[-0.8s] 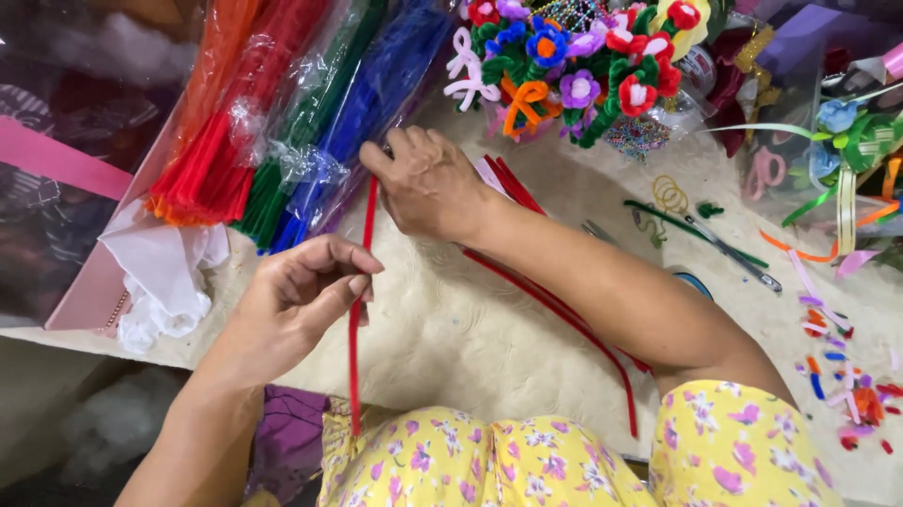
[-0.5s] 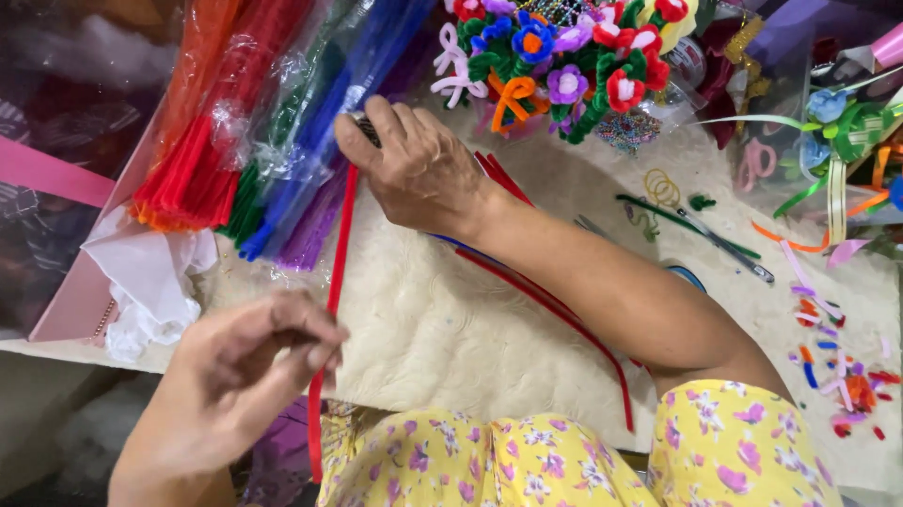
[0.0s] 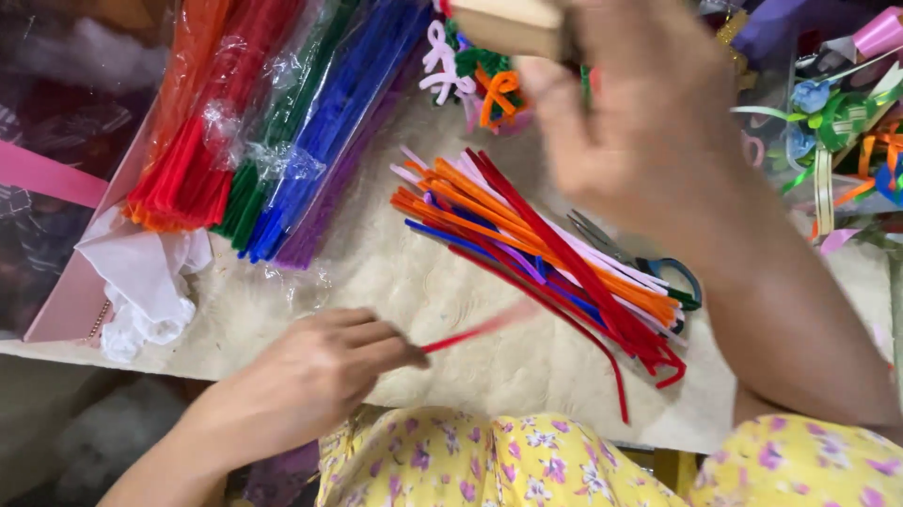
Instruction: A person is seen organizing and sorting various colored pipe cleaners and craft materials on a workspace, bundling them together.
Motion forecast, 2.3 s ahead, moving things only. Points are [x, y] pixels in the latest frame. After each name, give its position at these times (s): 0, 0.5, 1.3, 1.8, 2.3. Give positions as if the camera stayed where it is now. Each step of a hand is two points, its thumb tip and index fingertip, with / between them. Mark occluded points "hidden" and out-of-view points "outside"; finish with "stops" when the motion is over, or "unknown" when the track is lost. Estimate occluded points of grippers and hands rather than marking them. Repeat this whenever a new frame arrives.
single red pipe cleaner: [449, 341] [547, 321] [547, 321] [547, 321] [522, 325]
small tan wooden block: [508, 25] [608, 210] hidden hidden hidden
left hand: [394, 363]/[419, 368] [562, 269]/[544, 242] outside unknown
right hand: [539, 66]/[556, 8] [627, 242]/[628, 186] [653, 293]/[633, 246] [596, 343]/[585, 319] [622, 320]/[609, 285]

